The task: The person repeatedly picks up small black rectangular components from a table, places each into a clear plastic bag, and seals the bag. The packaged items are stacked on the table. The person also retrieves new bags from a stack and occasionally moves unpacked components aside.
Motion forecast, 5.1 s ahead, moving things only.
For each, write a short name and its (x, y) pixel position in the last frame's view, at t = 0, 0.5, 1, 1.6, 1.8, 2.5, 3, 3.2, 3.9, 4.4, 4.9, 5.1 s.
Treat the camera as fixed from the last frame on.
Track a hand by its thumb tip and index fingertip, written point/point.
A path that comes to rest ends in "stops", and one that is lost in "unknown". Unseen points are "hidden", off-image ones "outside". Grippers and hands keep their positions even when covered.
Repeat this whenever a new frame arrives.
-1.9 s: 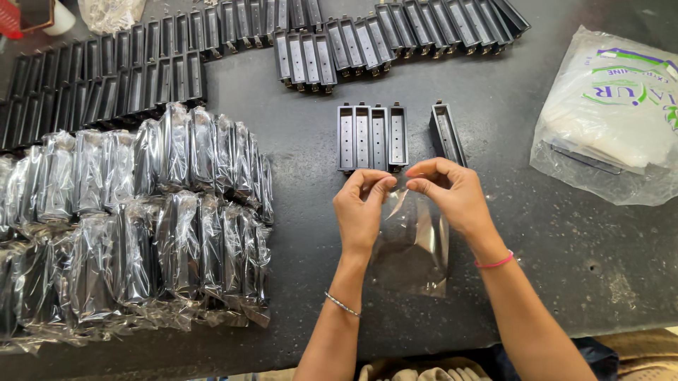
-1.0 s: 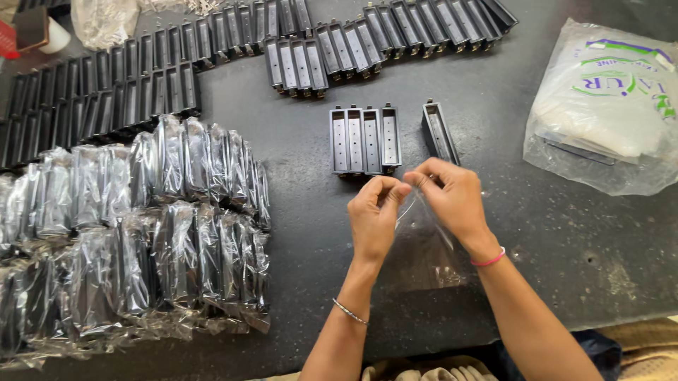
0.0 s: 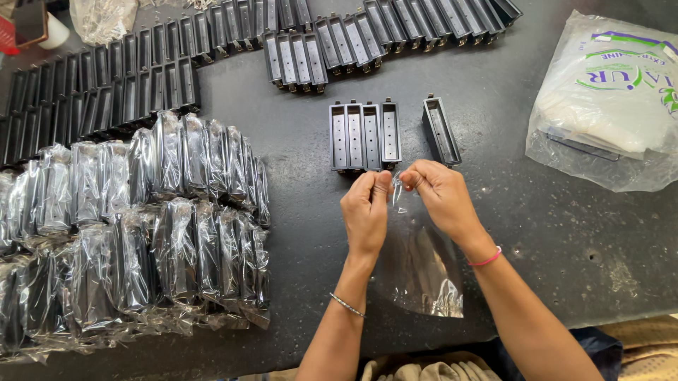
clear plastic bag: (413, 252) (404, 245) (387, 261) (395, 281) (427, 259) (476, 184) (377, 240) (353, 241) (341, 240) (343, 234) (406, 250) (410, 247)
black rectangular component: (442, 131) (442, 131) (442, 131) (442, 131) (442, 131) (442, 131) (442, 131) (442, 131) (442, 131) (477, 260) (439, 244) (434, 250)
left hand: (385, 173)/(386, 188) (379, 170)/(384, 177) (361, 172)/(366, 182) (372, 180)/(380, 188) (425, 199)/(425, 210) (395, 180)/(400, 180) (332, 219)/(327, 218) (313, 224)/(298, 214) (384, 261)/(379, 234) (400, 247)/(394, 224) (468, 278)/(459, 243) (485, 288)/(476, 250)
right hand: (405, 172)/(409, 181) (408, 172)/(400, 172) (410, 196)/(409, 211) (417, 229)/(400, 242) (475, 233)/(454, 239) (419, 197)/(442, 126) (403, 297)/(398, 222) (391, 306)/(396, 229) (431, 187)/(445, 168) (520, 263)/(518, 269) (480, 278)/(475, 282) (469, 284)/(461, 261)

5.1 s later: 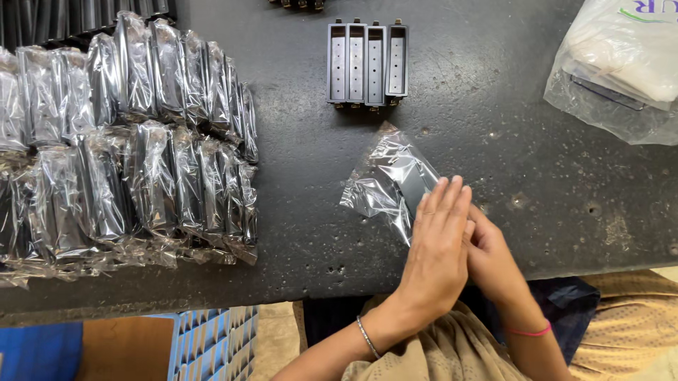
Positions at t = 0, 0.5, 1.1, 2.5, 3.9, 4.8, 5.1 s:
clear plastic bag: (396, 185) (402, 182) (409, 182) (425, 231) (451, 205) (455, 226) (454, 219)
black rectangular component: (422, 193) (417, 190) (416, 188) (412, 224) (447, 212) (447, 229) (439, 221)
left hand: (467, 227)/(464, 189) (470, 228)/(469, 188) (466, 220)/(462, 170) (442, 202)/(417, 180) (455, 188)/(443, 183) (459, 213)/(451, 192) (462, 217)/(452, 182)
right hand: (452, 225)/(447, 203) (454, 221)/(448, 208) (456, 228)/(459, 192) (506, 219)/(500, 205) (466, 209)/(458, 194) (464, 230)/(451, 208) (461, 232)/(445, 207)

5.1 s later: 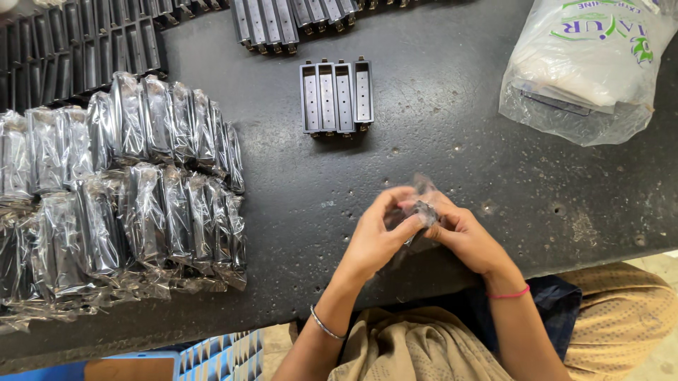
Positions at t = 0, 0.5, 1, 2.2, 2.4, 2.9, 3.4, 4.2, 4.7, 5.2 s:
clear plastic bag: (415, 219) (405, 202) (411, 208) (417, 217) (409, 217) (399, 217) (400, 218) (397, 217) (400, 220) (416, 197)
black rectangular component: (407, 224) (399, 207) (406, 212) (413, 221) (406, 221) (396, 220) (397, 221) (394, 221) (399, 224) (415, 198)
left hand: (420, 216)/(410, 185) (401, 204)/(391, 191) (401, 214)/(403, 200) (394, 226)/(412, 205) (389, 225)/(405, 202) (389, 220)/(392, 200) (391, 220)/(389, 206) (383, 221)/(389, 205) (397, 220)/(387, 201) (418, 206)/(395, 189)
right hand: (422, 231)/(409, 209) (430, 199)/(423, 187) (422, 207)/(412, 181) (421, 203)/(412, 199) (428, 204)/(409, 195) (397, 249)/(392, 192) (403, 215)/(391, 195) (412, 207)/(392, 197) (415, 212)/(404, 197) (441, 195)/(427, 178)

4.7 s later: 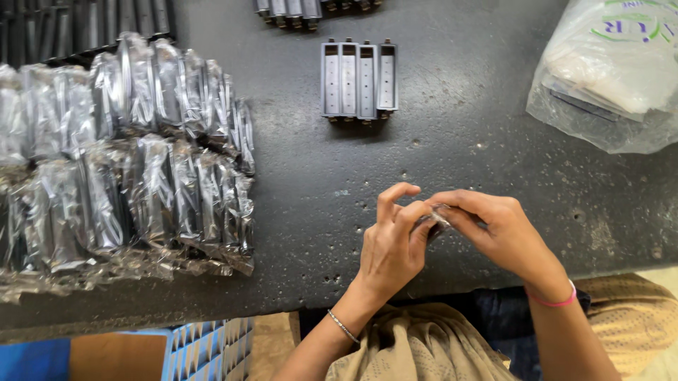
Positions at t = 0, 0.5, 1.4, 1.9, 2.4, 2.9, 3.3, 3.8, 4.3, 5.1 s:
clear plastic bag: (435, 222) (449, 198) (80, 57) hidden hidden hidden hidden hidden hidden hidden
black rectangular component: (433, 226) (448, 200) (82, 60) hidden hidden hidden hidden hidden hidden hidden
left hand: (432, 223)/(427, 202) (456, 210)/(432, 190) (108, 72)/(46, 47) (96, 89)/(67, 60) (370, 121)/(352, 84) (388, 149)/(391, 133) (377, 138)/(380, 127) (375, 138)/(379, 130) (381, 140)/(385, 132) (396, 152)/(405, 140)
right hand: (450, 215)/(440, 199) (472, 198)/(459, 179) (451, 198)/(442, 187) (445, 216)/(437, 206) (419, 219)/(412, 210) (562, 83)/(580, 52) (537, 58)/(561, 31) (573, 50)/(578, 43) (537, 94)/(542, 94) (441, 160)/(442, 150)

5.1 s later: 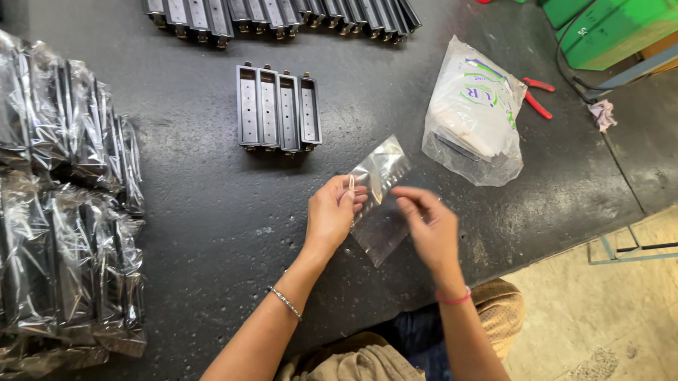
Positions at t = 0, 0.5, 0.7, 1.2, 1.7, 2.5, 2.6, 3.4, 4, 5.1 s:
clear plastic bag: (377, 199) (392, 210) (384, 204) (343, 193) (340, 186) (343, 187) (350, 186) (361, 230) (371, 234) (376, 235)
clear plastic bag: (380, 203) (402, 206) (399, 213) (405, 197) (401, 142) (421, 127) stops
left hand: (353, 192)/(359, 180) (369, 196)/(364, 192) (370, 186)/(348, 196) (331, 155)/(319, 164) (324, 149)/(315, 158) (336, 154)/(334, 156) (340, 156)/(337, 158) (353, 164)/(351, 160) (358, 159)/(353, 168) (367, 163)/(361, 165)
right hand: (401, 202)/(399, 192) (426, 181)/(431, 177) (427, 182)/(421, 182) (419, 210)/(426, 179) (395, 168)/(413, 142) (386, 138)/(385, 119) (380, 155)/(373, 133) (368, 174)/(365, 169) (373, 165)/(373, 174) (374, 175)/(372, 170)

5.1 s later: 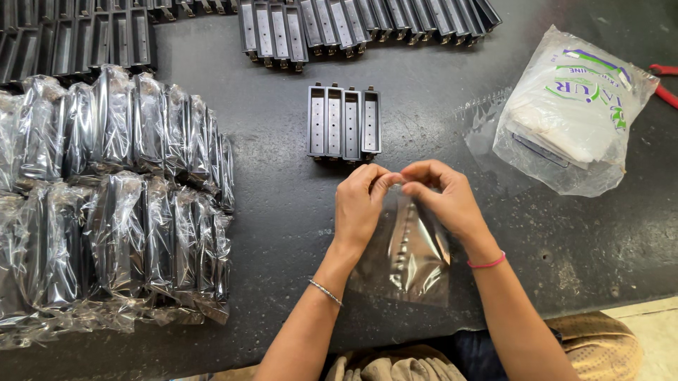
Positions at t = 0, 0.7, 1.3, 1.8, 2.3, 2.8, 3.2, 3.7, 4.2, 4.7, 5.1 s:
clear plastic bag: (405, 248) (409, 244) (402, 242) (397, 249) (434, 215) (473, 198) (444, 220) (340, 228) (263, 201) (271, 199) (268, 201)
black rectangular component: (371, 123) (371, 123) (371, 123) (371, 123) (371, 123) (371, 123) (371, 123) (371, 123) (371, 123) (371, 123) (400, 160)
left hand: (395, 174)/(391, 176) (395, 173)/(392, 183) (368, 162)/(367, 170) (362, 159)/(362, 176) (441, 217)/(446, 226) (459, 255)/(458, 264) (393, 192)/(390, 190) (301, 214)/(292, 214) (339, 234)/(323, 159) (317, 195)/(309, 160) (327, 191)/(322, 185)
right hand: (408, 186)/(407, 181) (410, 172)/(412, 191) (426, 187)/(423, 195) (439, 186)/(429, 206) (436, 228)/(436, 215) (422, 172)/(463, 141) (387, 242)/(412, 172) (369, 297)/(366, 228) (330, 251)/(315, 198) (346, 174)/(352, 145) (391, 187)/(405, 188)

